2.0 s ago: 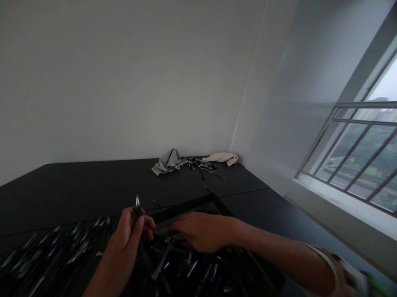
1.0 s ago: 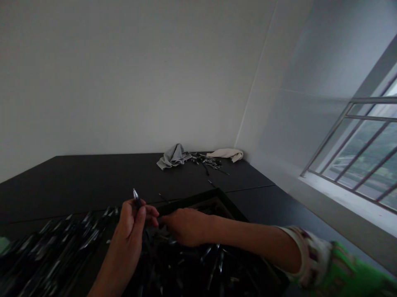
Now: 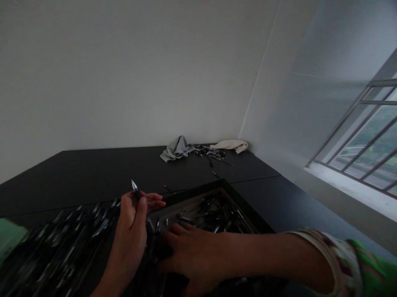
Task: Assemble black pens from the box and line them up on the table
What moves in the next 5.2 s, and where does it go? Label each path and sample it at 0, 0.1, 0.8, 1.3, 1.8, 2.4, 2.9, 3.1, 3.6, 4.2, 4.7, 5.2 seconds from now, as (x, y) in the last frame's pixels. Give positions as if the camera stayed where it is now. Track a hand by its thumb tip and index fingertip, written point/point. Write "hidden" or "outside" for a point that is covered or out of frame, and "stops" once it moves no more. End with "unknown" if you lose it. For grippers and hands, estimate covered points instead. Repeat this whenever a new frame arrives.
heap of loose black pen parts: (202, 231) (201, 227) (202, 221) (200, 240) (200, 235) (194, 237) (198, 232) (200, 237) (196, 226) (196, 227) (198, 233) (198, 226)
right hand: outside/(158, 275) (191, 280)/(177, 258) (184, 273)/(175, 268) (196, 236)/(193, 228) outside (197, 242)/(189, 233) (202, 207)/(200, 205) (206, 211)/(205, 206) (195, 257)/(188, 253) (201, 254)/(198, 249) (206, 230)/(202, 231) (216, 268)/(209, 266)

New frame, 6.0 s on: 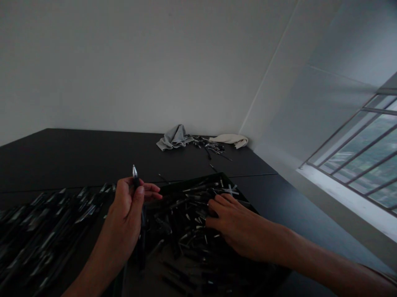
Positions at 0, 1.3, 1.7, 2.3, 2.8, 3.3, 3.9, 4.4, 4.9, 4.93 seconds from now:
right hand: (222, 229)/(212, 233) (212, 256)/(204, 252) (218, 255)/(210, 251) (226, 282)/(223, 268) (213, 237)/(213, 233) (223, 226)/(206, 212) (226, 293)/(191, 257) (206, 233)/(186, 226) (218, 226)/(190, 211) (219, 228)/(191, 210)

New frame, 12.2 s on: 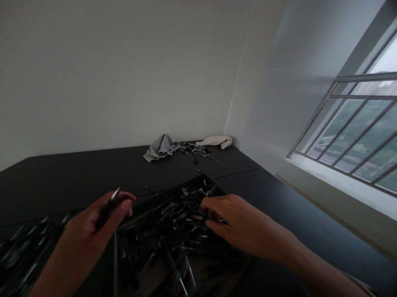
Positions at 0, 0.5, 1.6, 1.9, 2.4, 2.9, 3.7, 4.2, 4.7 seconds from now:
black pen with silver tip: (108, 206) (109, 200) (128, 203) (130, 203) stops
heap of loose black pen parts: (183, 231) (174, 232) (183, 233) (188, 227) (190, 222) (186, 226) (181, 230) (186, 227) (187, 226)
left hand: (134, 206)/(132, 201) (121, 193)/(128, 201) (134, 203)/(133, 208) stops
right hand: (209, 220)/(204, 220) (152, 271)/(129, 229) (188, 238)/(180, 247) (161, 249)/(151, 247) (143, 288)/(132, 267) (193, 255)/(187, 270) outside/(141, 261) (162, 293)/(165, 276) (165, 271)/(168, 262)

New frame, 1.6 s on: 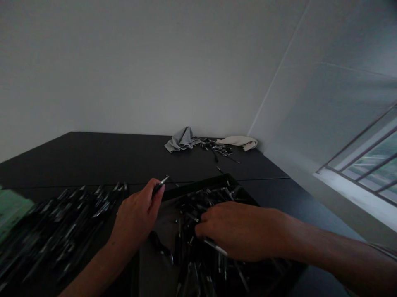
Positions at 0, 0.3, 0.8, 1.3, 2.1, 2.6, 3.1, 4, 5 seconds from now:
heap of loose black pen parts: (211, 231) (211, 225) (213, 221) (214, 224) (207, 227) (210, 225) (210, 224) (208, 243) (198, 229)
right hand: (217, 238)/(207, 245) (183, 241)/(173, 235) (165, 274)/(154, 250) (223, 257)/(214, 272) outside/(166, 248) (184, 285)/(186, 268) (187, 264)/(189, 256) (174, 208)/(177, 212) (205, 239)/(191, 234)

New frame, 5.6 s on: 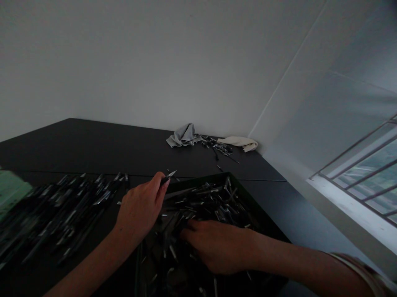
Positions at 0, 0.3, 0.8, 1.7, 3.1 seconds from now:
right hand: (200, 252)/(183, 243) (205, 250)/(177, 249) (217, 239)/(211, 240) (212, 261)/(209, 257) (202, 245)/(195, 250)

